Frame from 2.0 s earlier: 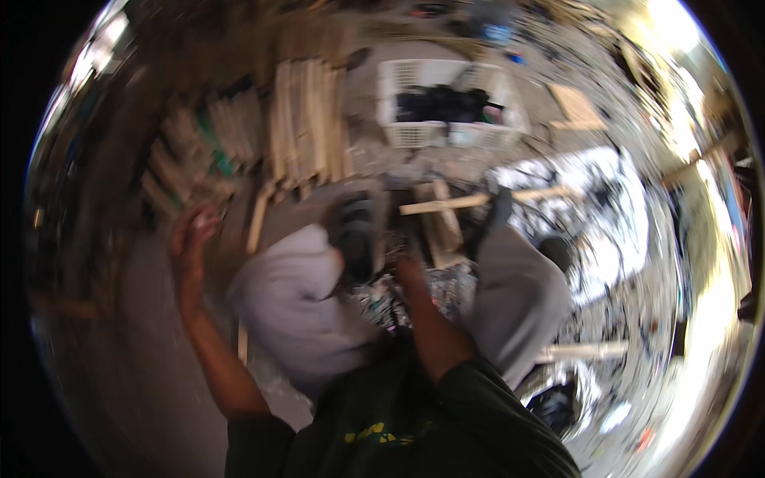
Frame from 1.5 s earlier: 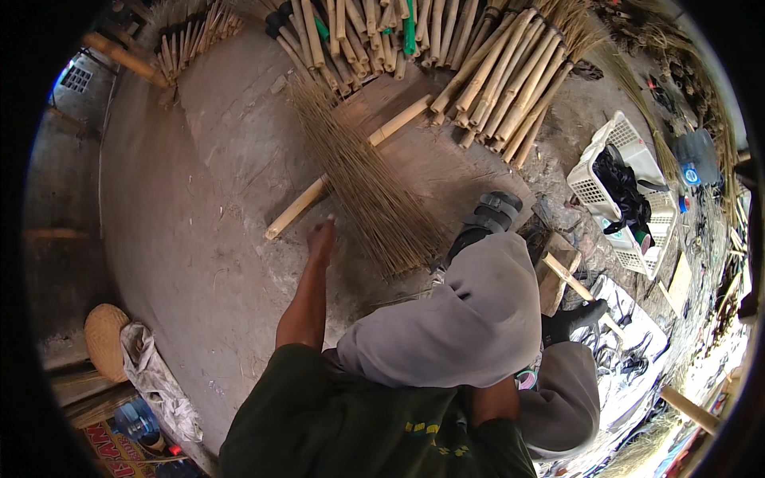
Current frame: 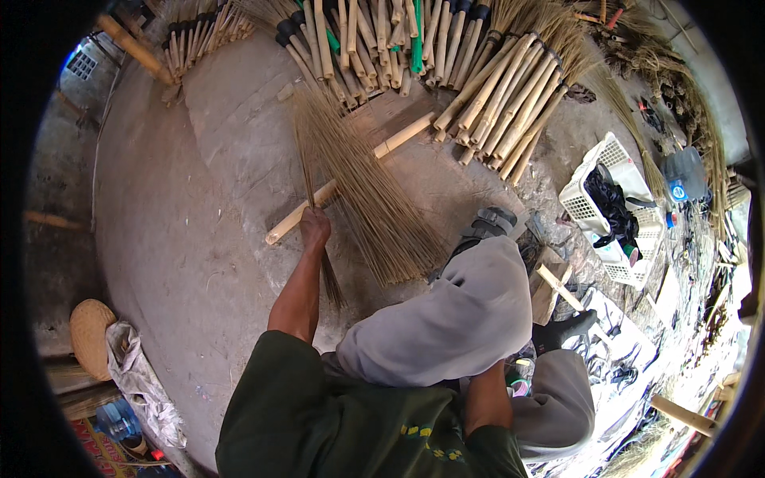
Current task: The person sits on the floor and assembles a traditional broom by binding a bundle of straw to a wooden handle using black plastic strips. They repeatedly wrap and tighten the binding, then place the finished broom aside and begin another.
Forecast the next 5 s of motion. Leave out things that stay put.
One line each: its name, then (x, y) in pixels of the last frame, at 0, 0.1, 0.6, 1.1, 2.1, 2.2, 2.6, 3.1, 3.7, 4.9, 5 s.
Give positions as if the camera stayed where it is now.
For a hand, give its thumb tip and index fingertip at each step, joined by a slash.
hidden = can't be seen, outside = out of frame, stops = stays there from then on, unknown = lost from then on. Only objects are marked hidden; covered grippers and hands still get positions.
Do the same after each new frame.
bundle of thin straw: (312, 201) (312, 201) (294, 204) (205, 167) (331, 75) (406, 71) (430, 43) (410, 124) (472, 178) (462, 196) (461, 196)
bamboo broom handle: (580, 307) (580, 307) (580, 307) (580, 307) (580, 307) (580, 307) (580, 307) (580, 307) (582, 310) (560, 311) (560, 311)
left hand: (324, 208)/(319, 216) (318, 206)/(317, 214) (303, 209)/(305, 217) (256, 193)/(266, 206) (413, 102)/(419, 132) (479, 107)/(481, 136) (526, 138)/(521, 165) (497, 210)/(515, 188) (535, 257)/(547, 224) (511, 248)/(519, 236) (511, 247)/(516, 238)

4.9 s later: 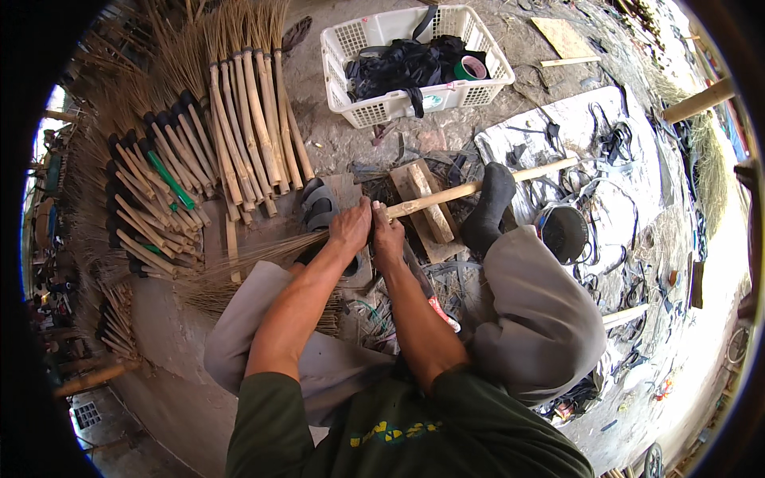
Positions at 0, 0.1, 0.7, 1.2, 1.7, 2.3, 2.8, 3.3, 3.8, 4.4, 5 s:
black plastic binding strip: hidden hidden hidden hidden hidden hidden hidden hidden (593, 227) (665, 220) (486, 237)
left hand: (362, 219)/(359, 201) (362, 218)/(360, 205) (362, 232)/(356, 227) (363, 227)/(362, 222) (366, 223)/(364, 217) (367, 224)/(366, 221) (369, 221)/(360, 215) (361, 228)/(357, 220) (360, 227)/(353, 221) (365, 224)/(356, 215) (367, 224)/(363, 221)
right hand: (375, 204)/(369, 213) (378, 203)/(372, 215) (375, 222)/(375, 210) (383, 217)/(385, 214) (386, 218)/(386, 214) (388, 223)/(389, 217) (384, 220)/(384, 210) (582, 183)/(573, 179) (583, 193)/(582, 190) (694, 156)/(688, 158) (482, 177)/(467, 186)

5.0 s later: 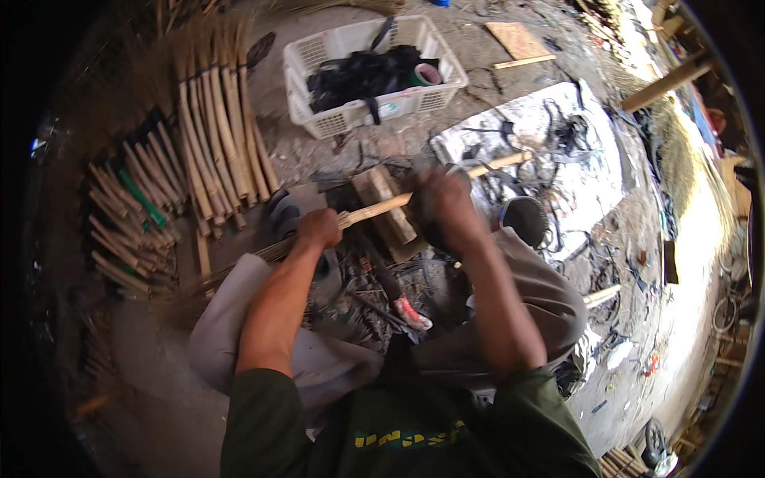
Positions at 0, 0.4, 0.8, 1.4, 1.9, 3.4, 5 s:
black plastic binding strip: (445, 229) (428, 242) (415, 244) (401, 300) (356, 235) (373, 228) (339, 165)
left hand: (332, 230)/(329, 228) (330, 231)/(327, 222) (328, 232)/(321, 212) (333, 229)/(330, 229) (329, 238)/(331, 229) (333, 224)/(331, 221) (339, 240)/(341, 228)
right hand: (437, 173)/(423, 184) (348, 243)/(346, 240) (341, 232)/(335, 226) (352, 259)/(351, 272) (330, 230)/(336, 235) (354, 255)/(356, 264) (330, 195)/(333, 182)

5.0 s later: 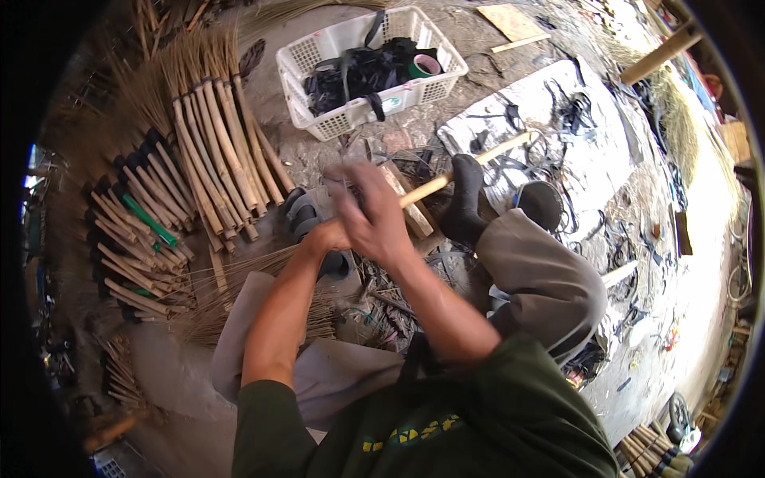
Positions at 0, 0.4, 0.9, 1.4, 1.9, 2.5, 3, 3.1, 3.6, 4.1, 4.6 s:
bundle of thin straw: (265, 262) (262, 265) (271, 265) (276, 274) (273, 269) (264, 268) (277, 271) (275, 267) stops
black plastic binding strip: (349, 167) (352, 229) (362, 236) (351, 217) (352, 199) (354, 227) (360, 224) (359, 218) (355, 223) (365, 235) (354, 227)
left hand: (355, 241)/(356, 229) (354, 247)/(353, 243) (346, 232)/(343, 230) (351, 237)/(344, 225) (360, 237)/(348, 218) (352, 240)/(347, 230) (354, 246)/(341, 229) (361, 239)/(346, 220) (347, 240)/(342, 237) (347, 236)/(339, 228) (357, 237)/(346, 220)
right hand: (343, 199)/(344, 185) (360, 241)/(354, 240) (367, 251)/(361, 269) (333, 195)/(334, 200) (311, 163)/(321, 161) (356, 240)/(353, 246) (335, 214)/(337, 215) (341, 224)/(342, 225) (378, 228)/(379, 222) (381, 251)/(375, 268) (335, 215)/(338, 215)

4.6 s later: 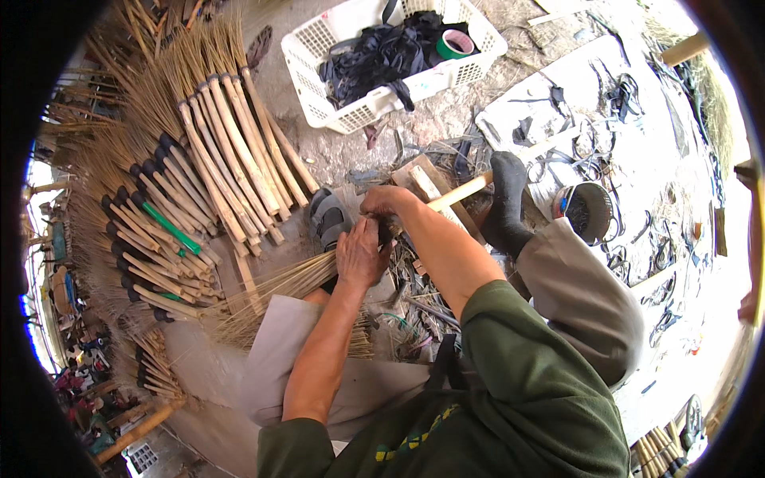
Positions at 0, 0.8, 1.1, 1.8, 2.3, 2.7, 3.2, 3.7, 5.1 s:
bundle of thin straw: (301, 276) (297, 273) (302, 281) (289, 282) (301, 272) (297, 275) (304, 279) (300, 282) (303, 257)
black plastic binding strip: (386, 226) (392, 251) (386, 241) (384, 231) (392, 226) (390, 236) (388, 237) (387, 233) (397, 223)
left hand: (389, 244)/(376, 226) (378, 240)/(371, 234) (381, 241)/(370, 236) (383, 250)/(378, 250) (381, 233)/(376, 229) (377, 235)/(372, 230) (386, 242)/(370, 226) (393, 246)/(379, 225) (395, 233)/(384, 220)
right hand: (365, 215)/(369, 212) (403, 281)/(398, 292) (352, 194)/(355, 200) (390, 249)/(390, 230) (392, 236)/(399, 241) (404, 248)/(407, 257) (372, 207)/(368, 213) (393, 188)/(391, 184) (398, 232)/(403, 242)

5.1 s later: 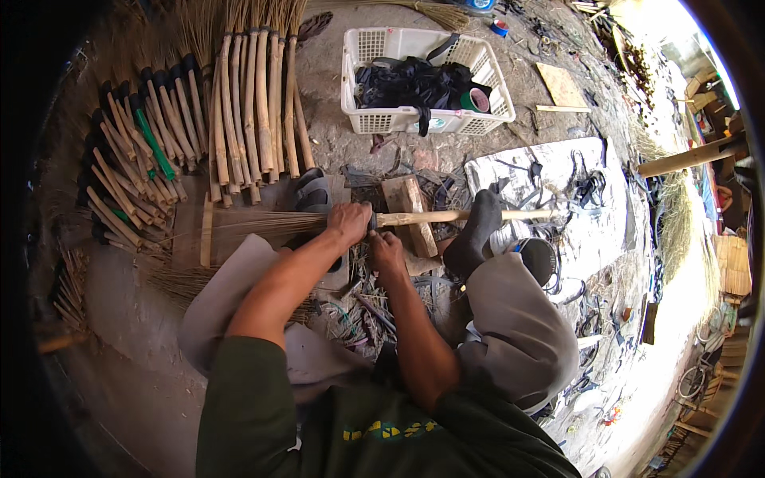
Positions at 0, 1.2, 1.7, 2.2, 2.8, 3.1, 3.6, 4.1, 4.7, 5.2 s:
bundle of thin straw: (275, 222) (274, 232) (264, 222) (253, 214) (263, 217) (268, 220) (276, 220) (272, 221) stops
black plastic binding strip: (373, 222) (371, 223) (366, 215) (365, 215) (359, 214) (359, 212) (363, 214) (366, 214) (373, 215) (371, 219)
left hand: (365, 232)/(360, 218) (359, 235)/(357, 223) (363, 227)/(364, 208) (366, 222)/(361, 207) (361, 222)/(354, 207) (361, 221)/(354, 204) (368, 220)/(364, 203) (373, 220)/(368, 205) (371, 220)/(366, 203) (369, 219)/(373, 205)
right hand: (371, 230)/(372, 241) (374, 213)/(375, 212) (374, 220)/(380, 211) (508, 175)/(508, 182) (508, 264)/(511, 261) (515, 256)/(513, 256) (550, 227)/(549, 231) (388, 206)/(393, 201) (382, 220)/(390, 214) (378, 220)/(385, 216)

